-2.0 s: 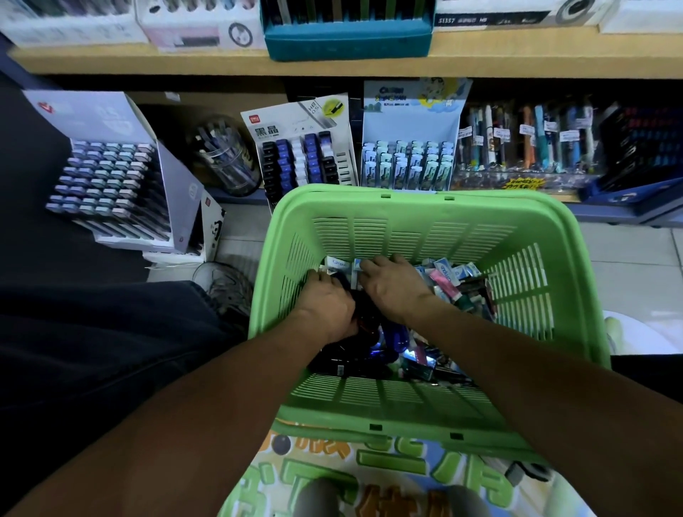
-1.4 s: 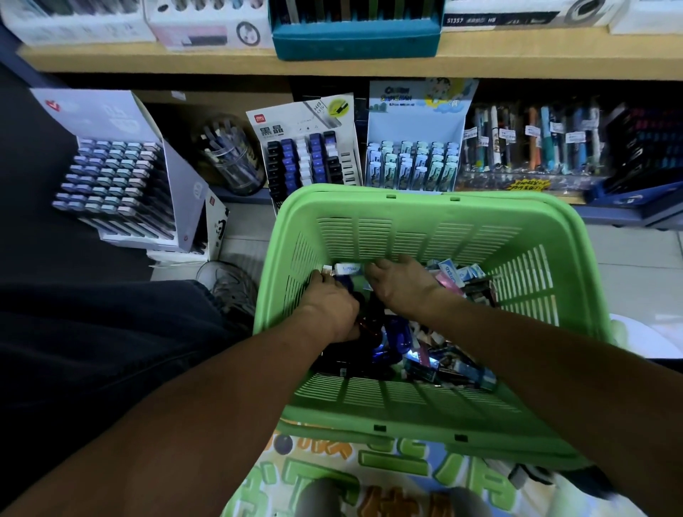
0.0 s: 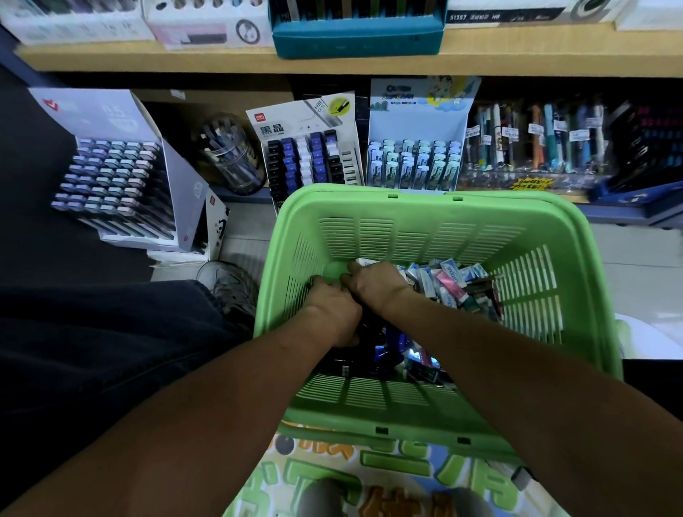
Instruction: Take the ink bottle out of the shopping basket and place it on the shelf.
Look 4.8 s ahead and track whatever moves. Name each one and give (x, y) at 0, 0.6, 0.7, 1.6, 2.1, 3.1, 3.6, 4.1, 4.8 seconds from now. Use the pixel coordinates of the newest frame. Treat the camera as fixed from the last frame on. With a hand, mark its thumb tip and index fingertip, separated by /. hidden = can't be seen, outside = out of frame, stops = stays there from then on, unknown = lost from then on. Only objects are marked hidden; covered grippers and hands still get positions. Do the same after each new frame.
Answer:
pile of small packaged erasers: (448, 304) (446, 330) (446, 330) (444, 332) (442, 326) (443, 318) (446, 330) (448, 337) (451, 334)
pile of dark red, blue and black ink bottles: (361, 343) (360, 340) (362, 339) (358, 339) (353, 319) (353, 334) (345, 311) (346, 312) (351, 307)
left hand: (358, 334)/(348, 307) (358, 332)/(346, 310) (357, 331)/(347, 301) (372, 337)/(373, 313) (374, 350)/(372, 330) (348, 343)/(347, 330) (377, 358)/(382, 353) (385, 352)/(378, 351) (446, 331)/(427, 315)
right hand: (357, 279)/(351, 274) (407, 277)/(397, 276) (423, 281)/(414, 279) (408, 294)/(411, 287) (392, 310)/(375, 282) (398, 348)/(378, 333) (421, 316)/(407, 305) (435, 305)/(426, 276) (444, 294)/(458, 269)

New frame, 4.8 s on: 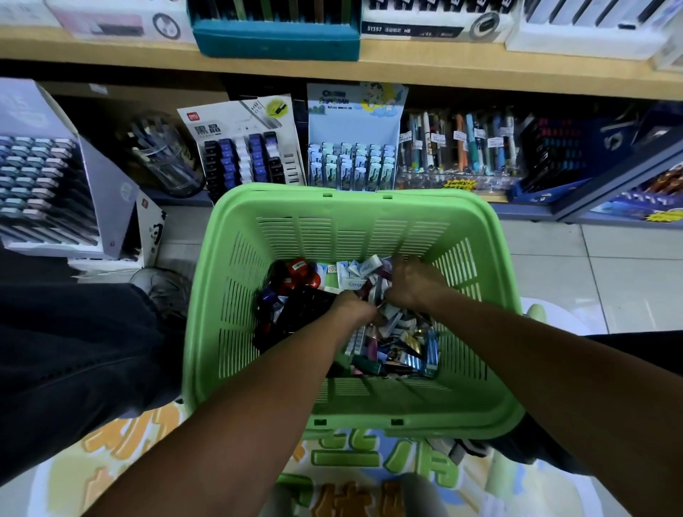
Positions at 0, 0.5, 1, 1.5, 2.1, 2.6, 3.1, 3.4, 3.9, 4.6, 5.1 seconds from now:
pile of small packaged erasers: (393, 325) (395, 323) (392, 325) (393, 324) (393, 325) (393, 322) (394, 323) (393, 326) (399, 336) (403, 343) (407, 344)
left hand: (387, 323)/(370, 310) (389, 315)/(394, 297) (388, 327)/(394, 311) (394, 323)/(398, 313) (389, 313)/(392, 300) (383, 319)/(391, 305) (392, 311)/(382, 283) (391, 313)/(383, 301) (405, 318)/(380, 317) (434, 335)/(397, 325) (441, 325)/(412, 327)
right hand: (385, 288)/(398, 264) (386, 286)/(385, 277) (382, 310)/(389, 280) (397, 294)/(393, 284) (385, 296)/(391, 280) (396, 288)/(401, 291) (393, 290)/(391, 283) (388, 300)/(393, 294) (392, 295)/(396, 291) (395, 302)/(400, 305) (387, 300)/(396, 307)

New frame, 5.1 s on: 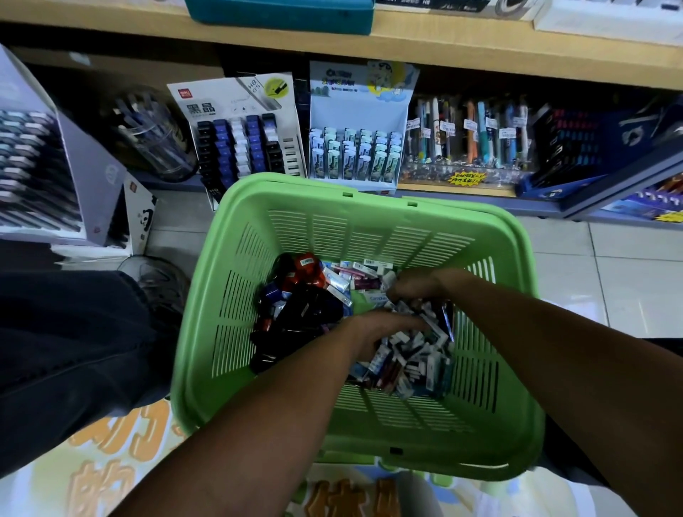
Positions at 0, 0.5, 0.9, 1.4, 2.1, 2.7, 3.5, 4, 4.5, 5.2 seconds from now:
green plastic shopping basket: (360, 321) (360, 321) (360, 321) (360, 321) (360, 321) (360, 321) (360, 321) (360, 321) (360, 321) (381, 297)
pile of small packaged erasers: (408, 343) (404, 345) (392, 349) (394, 314) (394, 324) (394, 337) (394, 340) (395, 339) (397, 340) (403, 290)
pile of dark red, blue and black ink bottles: (296, 311) (296, 311) (296, 311) (293, 330) (294, 332) (293, 335) (292, 331) (295, 328) (295, 340) (303, 300)
left hand: (445, 326)/(413, 325) (425, 316)/(410, 316) (330, 314)/(331, 314) (289, 365)/(325, 351) (299, 356)/(320, 342) (309, 333)/(311, 318) (312, 338)/(324, 327) (309, 341)/(319, 333) (312, 304)/(328, 292) (277, 173)/(303, 136)
right hand: (388, 297)/(397, 305) (416, 293)/(425, 298) (367, 331)/(356, 324) (370, 376)/(361, 368) (372, 340)/(359, 337) (357, 305)/(348, 292) (339, 326)/(332, 299) (361, 332)/(346, 313) (392, 285)/(388, 272) (418, 181)/(396, 150)

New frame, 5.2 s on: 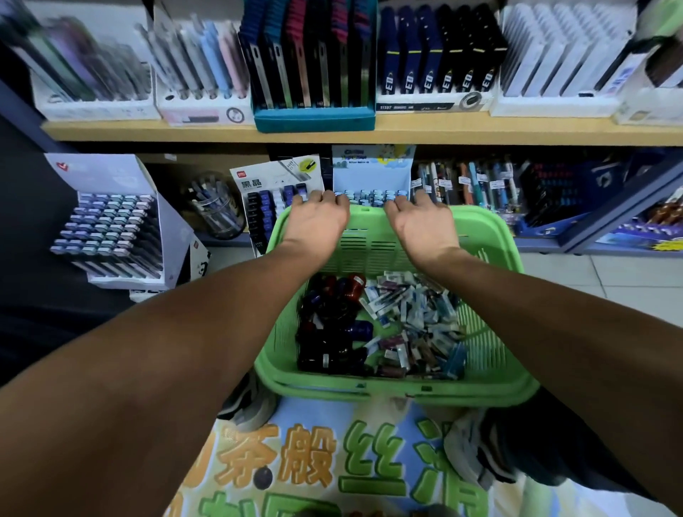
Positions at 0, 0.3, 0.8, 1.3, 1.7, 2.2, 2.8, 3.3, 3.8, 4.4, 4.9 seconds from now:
green plastic shopping basket: (393, 307) (389, 208) stops
small black ink bottle: hidden hidden hidden (367, 275) (395, 212) outside outside outside outside stops
glossy smoky-black ink bottle: hidden hidden hidden hidden (360, 235) outside hidden outside outside outside outside
small blue ink bottle: hidden hidden hidden (338, 267) (352, 198) outside outside outside outside outside outside
pile of dark red, blue and black ink bottles: (331, 325) (331, 325) (337, 312) (343, 318) (343, 318) (343, 318) hidden hidden hidden hidden hidden
left hand: (311, 225)/(329, 198) (321, 271)/(334, 250) (330, 295)/(334, 282) (342, 276)/(336, 270) (369, 204)/(354, 201) outside outside outside outside outside outside
right hand: (419, 225)/(400, 204) (379, 270)/(364, 255) (345, 322)/(340, 306) (372, 292)/(360, 275) (408, 210)/(397, 200) outside outside outside outside outside outside

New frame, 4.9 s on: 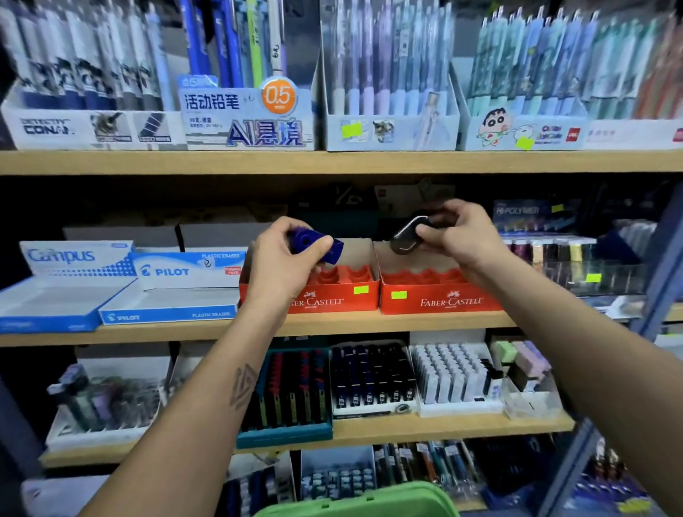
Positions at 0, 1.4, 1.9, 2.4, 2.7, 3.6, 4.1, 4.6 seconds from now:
glossy smoky-black ink bottle: (409, 235) hidden hidden (383, 257) stops
small blue ink bottle: (317, 245) (317, 251) (311, 235) (320, 254) (318, 257) (312, 265) (309, 270) (309, 270)
left hand: (328, 236)/(312, 229) (319, 258)/(307, 225) (260, 250)/(256, 220) (254, 271)/(268, 247) (254, 270)/(271, 247) (296, 272)/(281, 297) stops
right hand: (415, 230)/(425, 216) (334, 251)/(326, 235) (314, 238)/(321, 209) (331, 247)/(326, 222) (332, 248)/(324, 223) (292, 252)/(288, 236) (281, 242)/(287, 228) (283, 244)/(293, 229)

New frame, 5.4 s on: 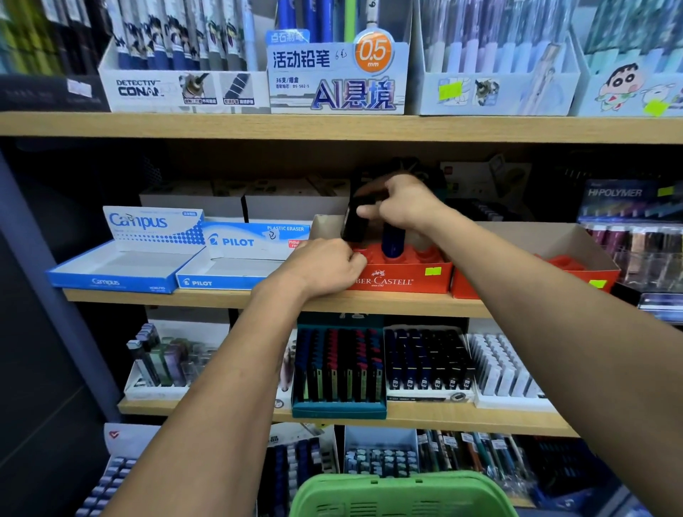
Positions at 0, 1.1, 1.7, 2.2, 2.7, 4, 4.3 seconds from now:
left hand: (361, 248)/(343, 275) (363, 251)/(348, 276) (362, 250)/(345, 279) (362, 251)/(344, 278) (362, 251)/(343, 280) outside outside
right hand: (362, 209)/(365, 204) (363, 214)/(359, 192) (360, 217)/(351, 207) (359, 217)/(355, 209) (365, 218)/(355, 211) outside outside

